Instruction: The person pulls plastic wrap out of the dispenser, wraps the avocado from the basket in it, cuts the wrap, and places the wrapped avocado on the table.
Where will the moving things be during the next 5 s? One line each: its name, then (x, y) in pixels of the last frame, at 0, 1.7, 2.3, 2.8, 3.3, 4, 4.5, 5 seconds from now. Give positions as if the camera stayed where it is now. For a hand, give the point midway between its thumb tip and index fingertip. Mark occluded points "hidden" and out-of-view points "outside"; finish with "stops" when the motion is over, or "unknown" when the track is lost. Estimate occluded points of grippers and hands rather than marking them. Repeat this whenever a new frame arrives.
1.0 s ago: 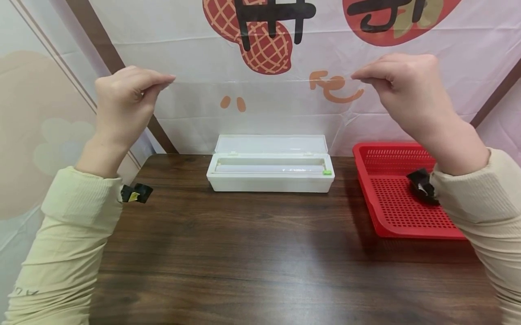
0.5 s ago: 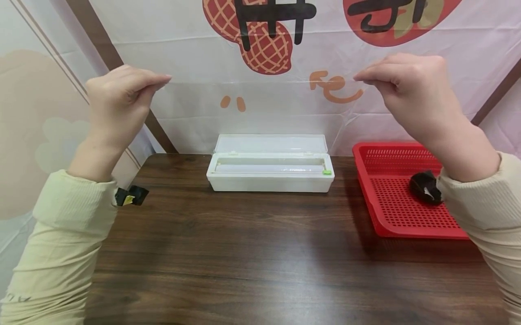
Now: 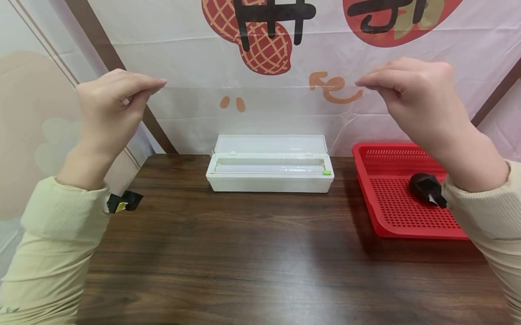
clear plastic wrap sheet: (265, 125) (263, 147) (263, 167) (265, 187) (266, 199) (267, 215) (263, 223) (264, 231)
left hand: (150, 84) (147, 122) (159, 144) (173, 172) (182, 197) (194, 232) (196, 250) (195, 267)

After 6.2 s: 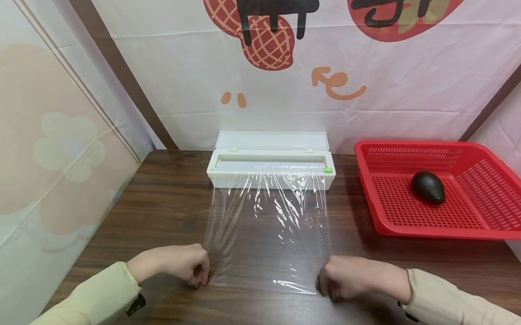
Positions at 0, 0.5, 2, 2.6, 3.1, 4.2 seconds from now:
left hand: (188, 284) (186, 292) (213, 241) (210, 243) unknown
right hand: (320, 295) (321, 306) (314, 247) (318, 217) (323, 196) (347, 154)

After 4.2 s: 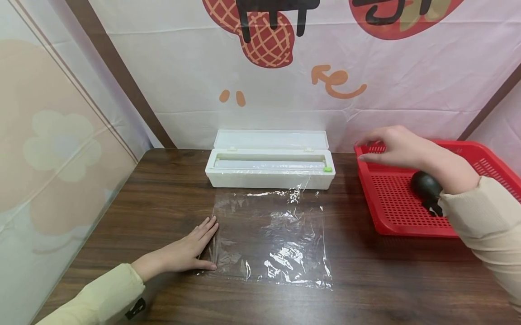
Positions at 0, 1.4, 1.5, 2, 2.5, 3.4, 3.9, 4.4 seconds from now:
right hand: (348, 154) (377, 150) (379, 151) (392, 157) (401, 166) unknown

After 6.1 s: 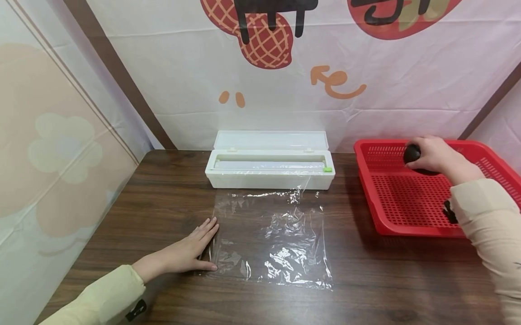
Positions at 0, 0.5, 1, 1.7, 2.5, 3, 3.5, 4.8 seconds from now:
dark green avocado: (420, 159) (418, 154) (417, 155) (407, 156) (392, 160) (381, 162) (374, 165) (345, 178)
right hand: (395, 156) (395, 154) (394, 155) (385, 158) (369, 164) (359, 169) (351, 171) (324, 183)

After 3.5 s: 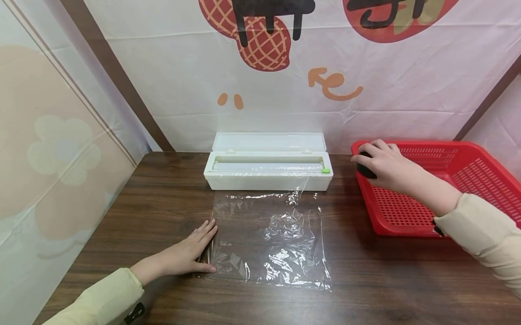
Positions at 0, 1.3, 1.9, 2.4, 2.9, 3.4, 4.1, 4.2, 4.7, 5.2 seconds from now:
dark green avocado: (371, 165) (343, 178) (329, 184) (316, 189) (305, 195) (294, 201) (279, 208) (277, 209) (269, 217) (266, 221)
right hand: (349, 171) (322, 183) (306, 189) (295, 194) (284, 201) (274, 206) (260, 214) (259, 216) (251, 223) (247, 226)

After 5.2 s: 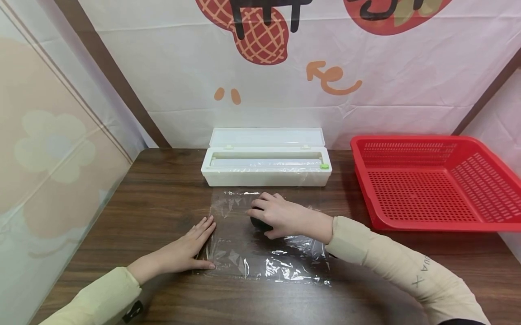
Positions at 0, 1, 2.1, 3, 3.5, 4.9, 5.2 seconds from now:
dark green avocado: (265, 218) (259, 227) stops
right hand: (245, 223) (239, 230) (240, 228) (250, 226) (270, 239) (311, 284) (310, 277)

